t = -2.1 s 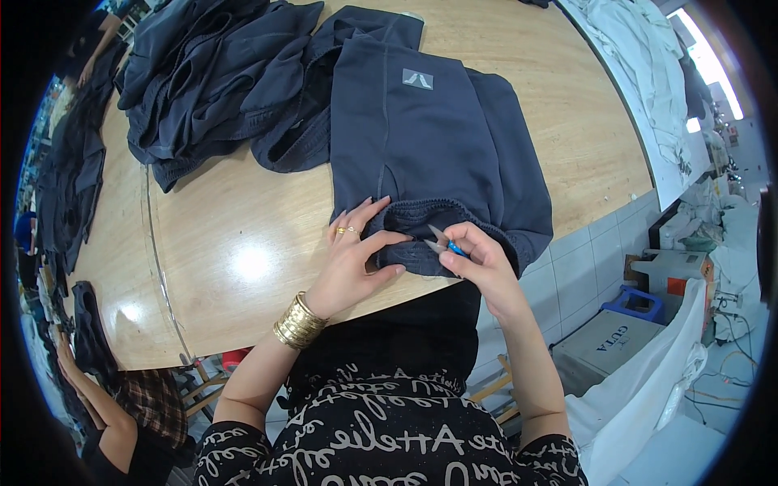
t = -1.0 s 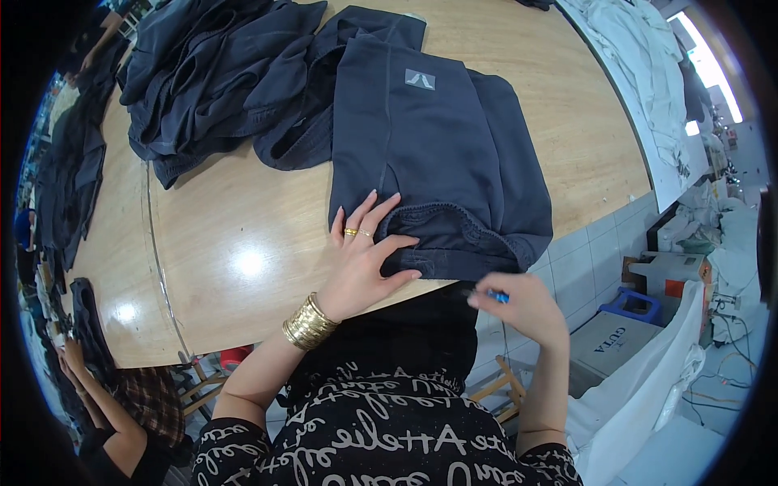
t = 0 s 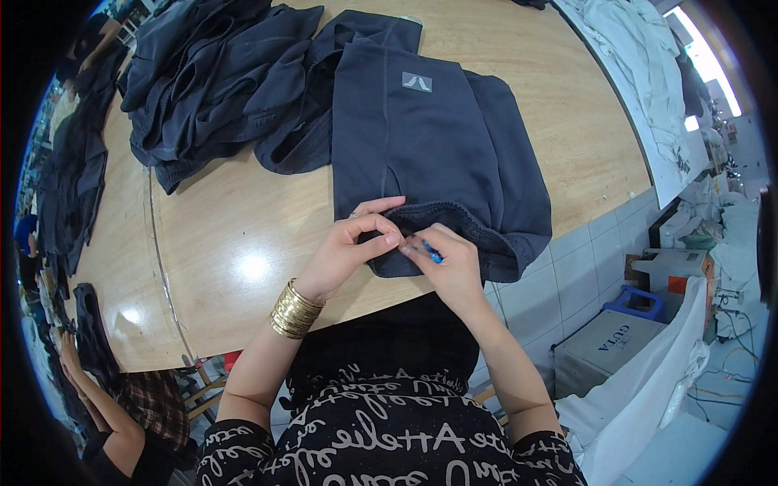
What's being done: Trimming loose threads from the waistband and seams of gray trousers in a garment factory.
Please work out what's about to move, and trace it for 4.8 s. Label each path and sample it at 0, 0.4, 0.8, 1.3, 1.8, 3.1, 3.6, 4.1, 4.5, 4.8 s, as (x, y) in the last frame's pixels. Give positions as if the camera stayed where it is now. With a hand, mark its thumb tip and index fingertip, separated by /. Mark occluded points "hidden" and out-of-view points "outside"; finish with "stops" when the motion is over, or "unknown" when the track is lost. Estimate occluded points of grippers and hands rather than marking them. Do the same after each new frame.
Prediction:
blue-handled thread snips: (429, 252) (502, 246) (470, 286) (473, 323) (448, 262) (476, 252) (472, 246) (430, 265) (468, 258) (471, 258)
left hand: (397, 244)/(403, 240) (398, 261)/(410, 240) (401, 271)/(413, 246) (401, 274)/(409, 251) (402, 273)/(410, 250) (410, 284)/(403, 272) (404, 289)/(379, 287) (399, 277)/(385, 272) (402, 282)/(387, 275) (410, 263)/(409, 255)
right hand: (408, 248)/(413, 235) (471, 255)/(469, 262) (444, 289)/(448, 269) (454, 336)/(459, 327) (432, 265)/(445, 263) (449, 250)/(458, 252) (450, 243)/(460, 241) (417, 265)/(433, 265) (437, 269)/(445, 274) (442, 268)/(453, 273)

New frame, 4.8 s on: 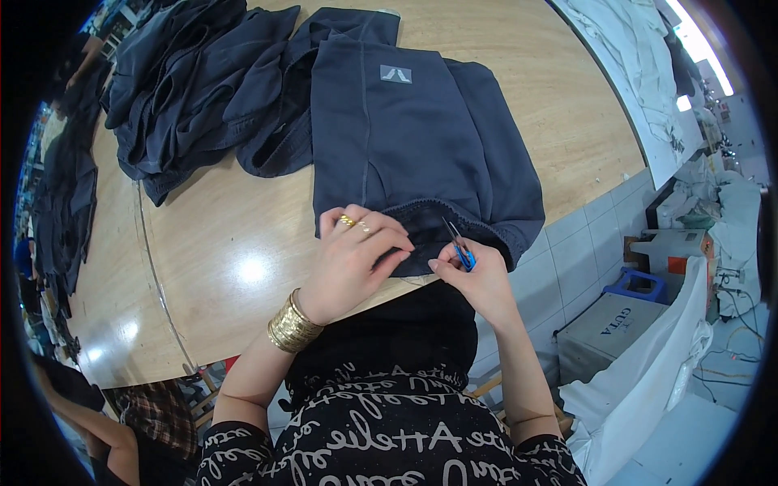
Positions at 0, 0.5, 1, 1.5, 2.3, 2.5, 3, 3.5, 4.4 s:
blue-handled thread snips: (462, 250) (456, 248) (460, 265) (446, 258) (440, 254) (437, 253) (436, 253) (462, 260) (446, 254)
left hand: (399, 259)/(397, 250) (414, 273)/(414, 265) (420, 247)/(410, 243) (420, 245)/(408, 243) (418, 232)/(411, 231) (417, 233)/(411, 231) (417, 232)/(410, 229) (419, 245)/(413, 238) (418, 237)/(407, 237)
right hand: (433, 262)/(444, 267) (433, 258)/(444, 259) (450, 269)/(465, 258) (435, 263)/(454, 260) (429, 259)/(448, 255) (426, 259)/(446, 255) (424, 259)/(444, 254) (451, 263)/(467, 260) (435, 259)/(452, 254)

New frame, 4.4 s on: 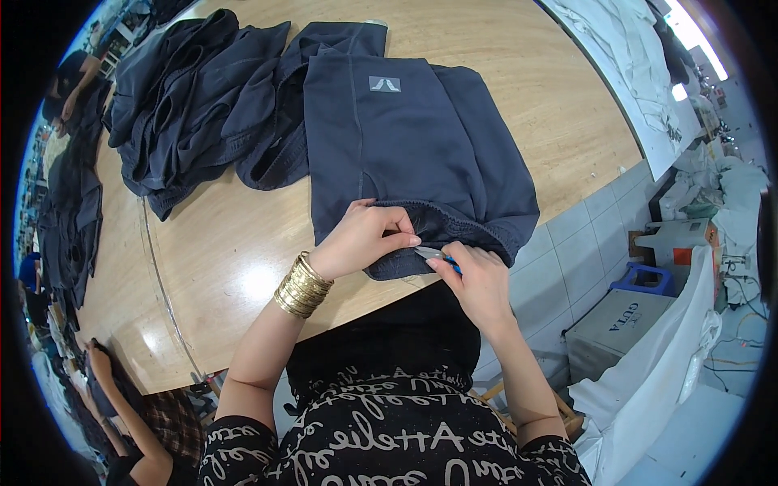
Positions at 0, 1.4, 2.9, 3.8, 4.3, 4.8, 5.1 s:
blue-handled thread snips: (442, 256) (467, 257) (479, 233) (446, 252) (409, 259) (426, 246) (417, 248)
left hand: (413, 241)/(403, 242) (414, 244)/(405, 242) (442, 347)/(460, 341) (395, 240)/(390, 241) (389, 251)/(389, 244) (385, 262)/(387, 247) (388, 263)/(388, 248)
right hand: (432, 262)/(448, 257) (451, 263)/(467, 255) (480, 239)/(476, 244) (432, 255)/(438, 251) (396, 261)/(408, 248) (402, 251)/(413, 250) (396, 250)/(408, 246)

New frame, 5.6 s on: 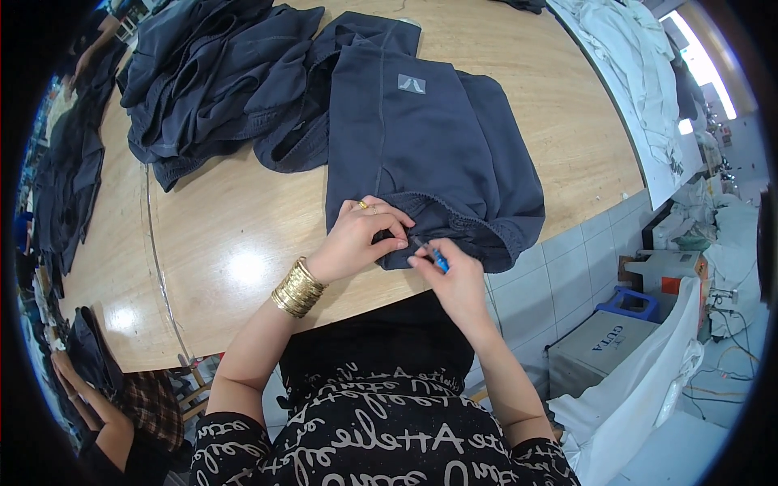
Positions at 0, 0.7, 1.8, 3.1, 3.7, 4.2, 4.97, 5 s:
blue-handled thread snips: (434, 254) (430, 225) (452, 246) (435, 246) stops
left hand: (401, 245)/(396, 244) (402, 261)/(402, 246) (405, 228)/(402, 228) (406, 227)/(401, 231) (406, 229)/(400, 232) (406, 229)/(400, 231) (404, 229)/(399, 222) (405, 228)/(399, 220)
right hand: (415, 258)/(426, 249) (416, 228)/(426, 222) (435, 252)/(451, 241) (422, 251)/(448, 248) (417, 249)/(446, 248) stops

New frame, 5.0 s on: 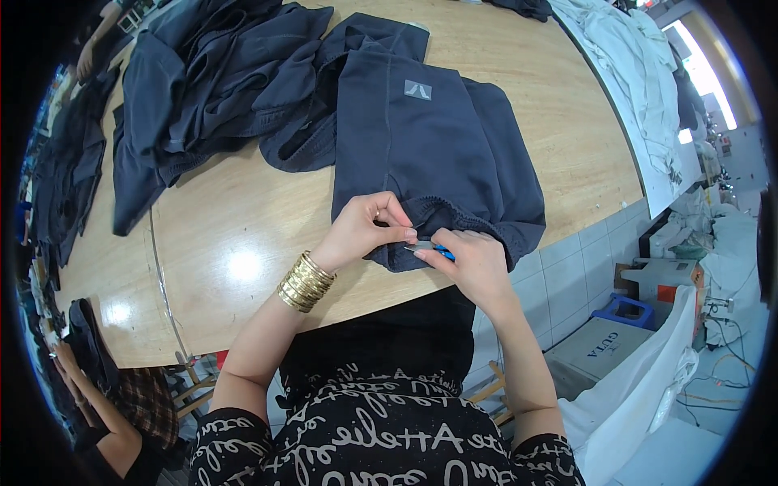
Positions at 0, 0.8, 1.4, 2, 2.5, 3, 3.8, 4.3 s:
gray trousers with logo patch: (433, 162) (441, 174) (438, 177) (438, 189) stops
blue-handled thread snips: (435, 249) (545, 251) (465, 259) (476, 260) (475, 258) (475, 257) (468, 265) (489, 264)
left hand: (409, 231)/(403, 223) (456, 366)/(480, 357) (414, 267)/(409, 254) (427, 262)/(429, 255) stops
right hand: (419, 252)/(446, 251) (539, 251)/(529, 249) (446, 261)/(457, 245) (462, 265)/(479, 252) (460, 266)/(480, 250) (461, 263)/(479, 248) (446, 265)/(456, 253) (460, 261)/(469, 254)

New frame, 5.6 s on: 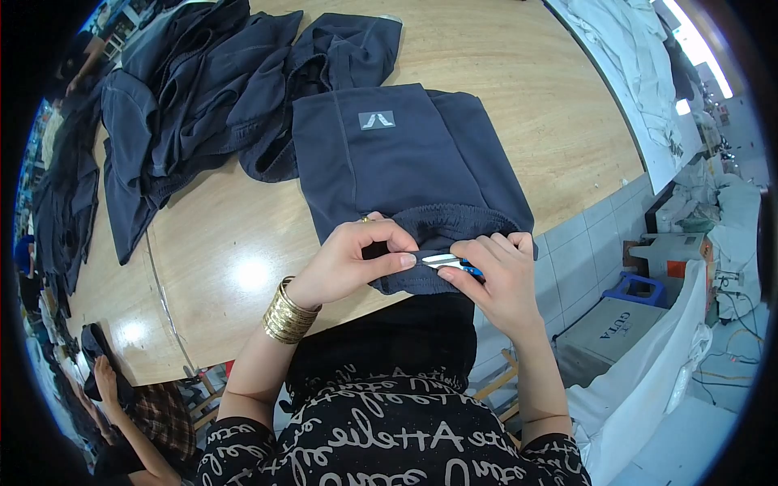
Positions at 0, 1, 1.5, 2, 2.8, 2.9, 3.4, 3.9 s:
blue-handled thread snips: (455, 264) (457, 264) (453, 259) (455, 260) (472, 257) (467, 260) (458, 265) (456, 264)
right hand: (439, 272)/(456, 257) (441, 273)/(461, 258) (442, 267)/(462, 255) (443, 267)/(463, 255) (453, 262)/(466, 254) (450, 268)/(466, 258) (442, 274)/(461, 263) (440, 273)/(461, 261)

